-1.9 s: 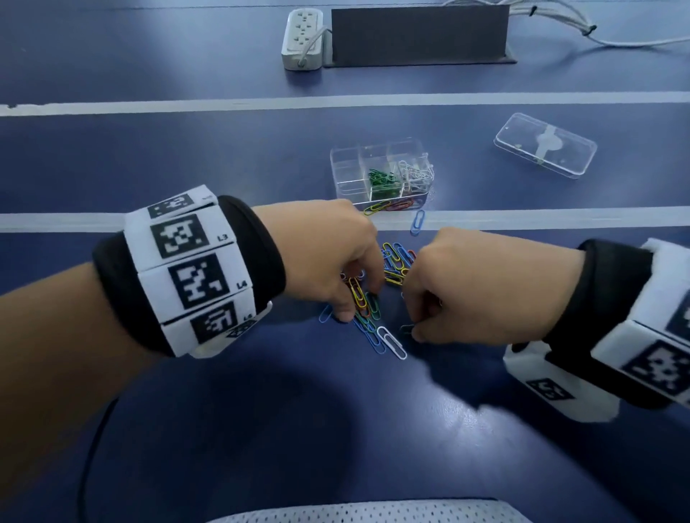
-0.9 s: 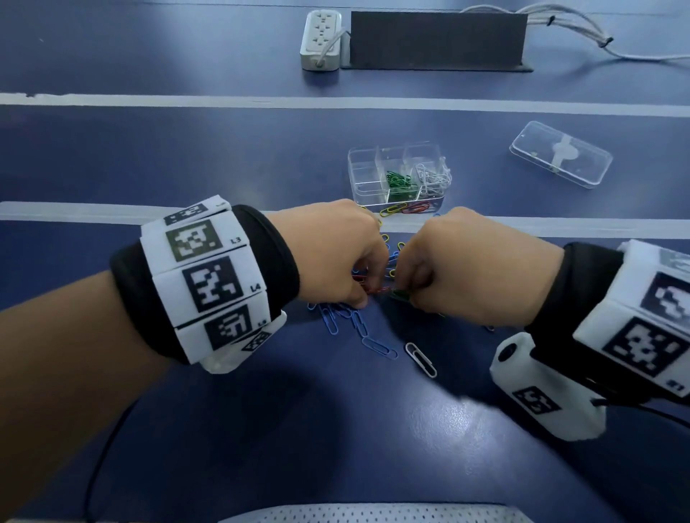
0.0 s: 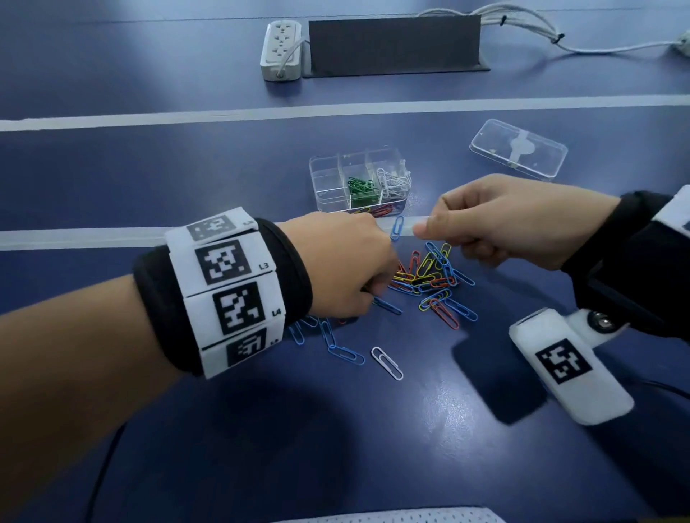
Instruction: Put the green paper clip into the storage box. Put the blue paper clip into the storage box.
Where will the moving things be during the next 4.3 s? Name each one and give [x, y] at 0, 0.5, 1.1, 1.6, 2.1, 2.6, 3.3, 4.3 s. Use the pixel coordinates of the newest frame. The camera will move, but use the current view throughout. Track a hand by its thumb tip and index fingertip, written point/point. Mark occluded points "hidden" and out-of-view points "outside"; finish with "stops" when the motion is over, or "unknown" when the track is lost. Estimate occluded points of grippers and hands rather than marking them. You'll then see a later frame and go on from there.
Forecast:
left hand: [369, 291]/[374, 294] [362, 271]/[406, 264] [339, 183]/[366, 182] [359, 161]/[366, 156] [351, 161]/[374, 157] [343, 243]/[350, 236] [311, 205]/[331, 214] [321, 223]/[325, 212]
right hand: [407, 230]/[451, 235] [420, 230]/[426, 238] [393, 189]/[370, 179] [371, 168]/[360, 147] [390, 176]/[365, 184] [400, 221]/[400, 232] [372, 250]/[369, 237] [386, 240]/[391, 223]

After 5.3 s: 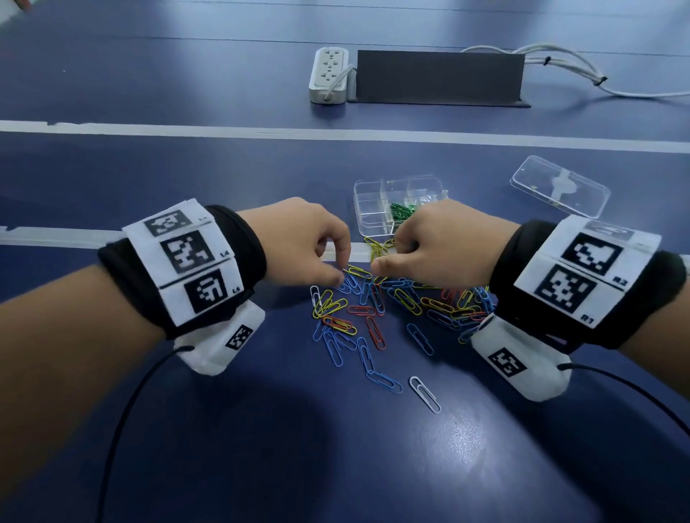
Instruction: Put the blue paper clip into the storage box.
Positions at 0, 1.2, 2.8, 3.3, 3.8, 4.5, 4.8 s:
bunch of blue paper clips: [360, 289] [360, 289] [376, 217] stops
left hand: [347, 274]/[343, 269] [362, 292]/[366, 278] [370, 193]/[385, 188] [373, 204]/[402, 164] [374, 251]/[372, 254] [380, 290]/[375, 295] [386, 267]/[398, 263]
right hand: [365, 261]/[415, 271] [361, 277]/[360, 279] unknown

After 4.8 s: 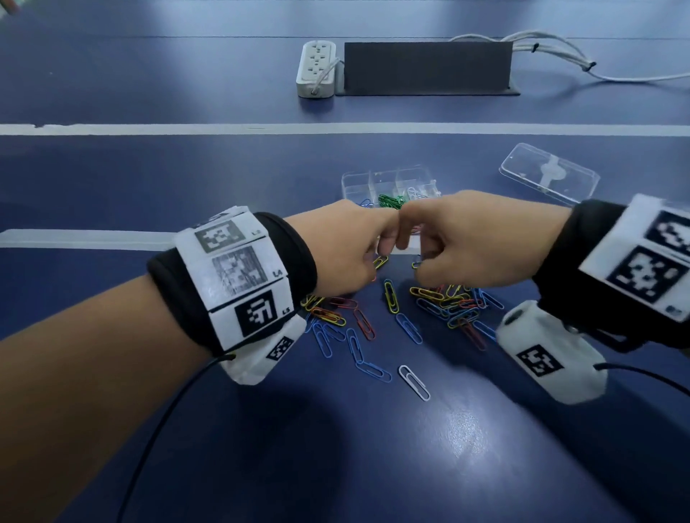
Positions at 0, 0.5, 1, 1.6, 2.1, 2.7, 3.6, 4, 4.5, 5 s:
bunch of blue paper clips: hidden [365, 361] [365, 361] [365, 361] [367, 290] [371, 209] [364, 205] stops
left hand: [373, 257]/[385, 253] [396, 287]/[398, 284] [380, 281]/[370, 275] [314, 319]/[316, 318] [331, 343]/[324, 338] [346, 211]/[351, 209] [369, 189]/[382, 156] [362, 164]/[383, 158] [369, 193]/[366, 205] [357, 186]/[366, 182]
right hand: [412, 269]/[403, 254] [419, 306]/[432, 308] [420, 289]/[411, 306] [386, 334]/[368, 331] [357, 369]/[343, 362] [384, 204]/[363, 209] [395, 152]/[388, 128] [425, 170]/[409, 145] [447, 241]/[433, 241] [456, 267]/[435, 263]

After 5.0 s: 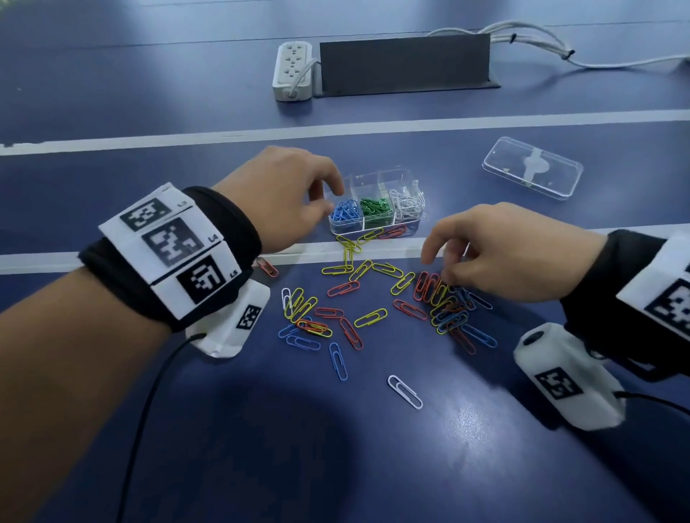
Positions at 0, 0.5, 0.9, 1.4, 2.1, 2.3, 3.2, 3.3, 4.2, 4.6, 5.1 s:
white paper clip: [287, 300] hidden hidden hidden [283, 282] [288, 267] stops
bunch of blue paper clips: [299, 340] [299, 340] [304, 346] [289, 318] [283, 311] [277, 304] [257, 299] [262, 299] [277, 294] [356, 264] [416, 306]
bunch of blue paper clips: [460, 291] [463, 296] [437, 305] [431, 295] [466, 290] [472, 278] [446, 283] [471, 282] [500, 289] [513, 292] [509, 317]
left hand: [336, 193]/[346, 187] [326, 326]/[325, 314] [305, 337]/[303, 331] [303, 329]/[306, 308] [270, 313]/[296, 294] [262, 308]/[295, 287] [261, 300]/[261, 304] [257, 304]/[271, 298] [291, 314]/[289, 305] [343, 298]/[368, 285] [417, 287]/[420, 290]
right hand: [441, 270]/[420, 267] [477, 310]/[477, 306] [472, 290]/[446, 301] [416, 299]/[420, 290] [423, 277]/[440, 292] [442, 308]/[439, 298] [455, 309]/[446, 302] [471, 298]/[468, 299] [456, 297]/[447, 305] [469, 311]/[469, 321] [486, 328]/[509, 334]

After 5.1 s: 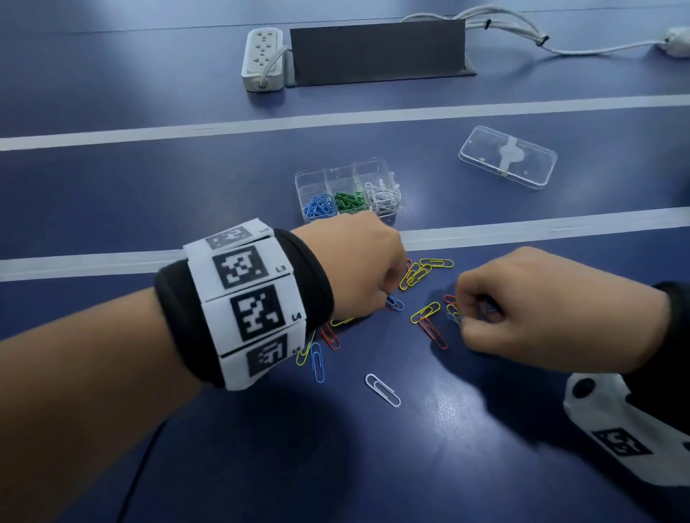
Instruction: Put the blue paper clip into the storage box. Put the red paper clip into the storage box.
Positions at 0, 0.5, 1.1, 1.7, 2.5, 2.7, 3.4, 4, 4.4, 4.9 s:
white paper clip: [383, 390] [383, 390] [383, 390] [383, 390] [383, 390] [383, 390] [384, 268] [385, 177] [404, 148] hidden
bunch of blue paper clips: [485, 310] [431, 233] [379, 158] [370, 177] stops
left hand: [393, 283]/[397, 286] [365, 250]/[364, 247] [364, 154]/[369, 158] [374, 152]/[398, 131] [311, 258]/[302, 257] [317, 274]/[310, 268] [263, 248]/[254, 256] [277, 241]/[266, 250] [375, 159]/[377, 170] [378, 188]/[377, 184]
right hand: [461, 322]/[485, 328] [419, 226]/[429, 218] [368, 134]/[364, 130] [395, 123]/[393, 126] [374, 254]/[356, 261] [362, 270]/[349, 275] [362, 411]/[356, 388] [391, 168]/[374, 171] [399, 166]/[388, 159] [391, 168]/[377, 173]

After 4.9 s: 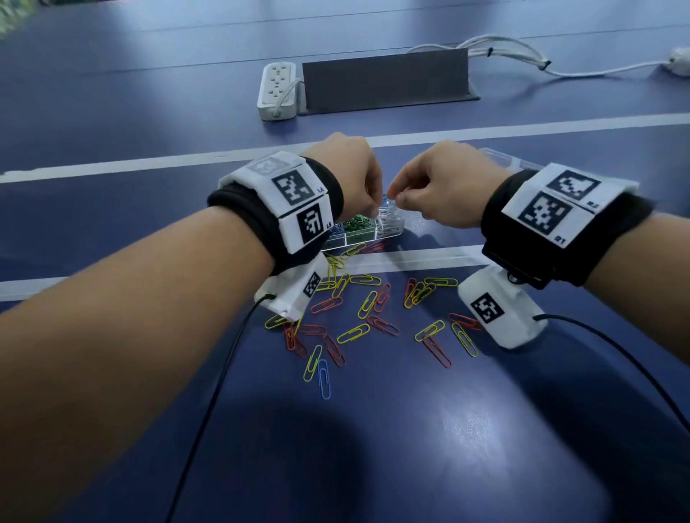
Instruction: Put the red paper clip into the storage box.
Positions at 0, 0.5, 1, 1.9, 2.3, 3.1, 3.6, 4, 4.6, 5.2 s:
bunch of red paper clips: [383, 298] [383, 298] [383, 298] [383, 298] [383, 298] [376, 287] [370, 304] [364, 318] [334, 205] [320, 210]
bunch of red paper clips: [327, 305] [327, 305] [327, 305] [333, 301] [327, 305] [313, 314] [301, 328] [292, 339] [303, 258] [312, 189]
left hand: [384, 210]/[382, 206] [382, 202]/[388, 202] [346, 207]/[349, 209] [342, 301]/[332, 295] [332, 300]/[331, 304] [327, 327]/[324, 320] [302, 295]/[320, 304] [296, 339]/[306, 328] [300, 243]/[311, 242] [321, 199]/[323, 170]
right hand: [395, 191]/[383, 196] [403, 186]/[382, 193] [391, 201]/[375, 207] [370, 268]/[366, 275] [381, 269]/[355, 281] [378, 302]/[365, 304] [366, 338]/[361, 329] [368, 329]/[347, 330] [334, 195]/[318, 201] [317, 163]/[319, 170]

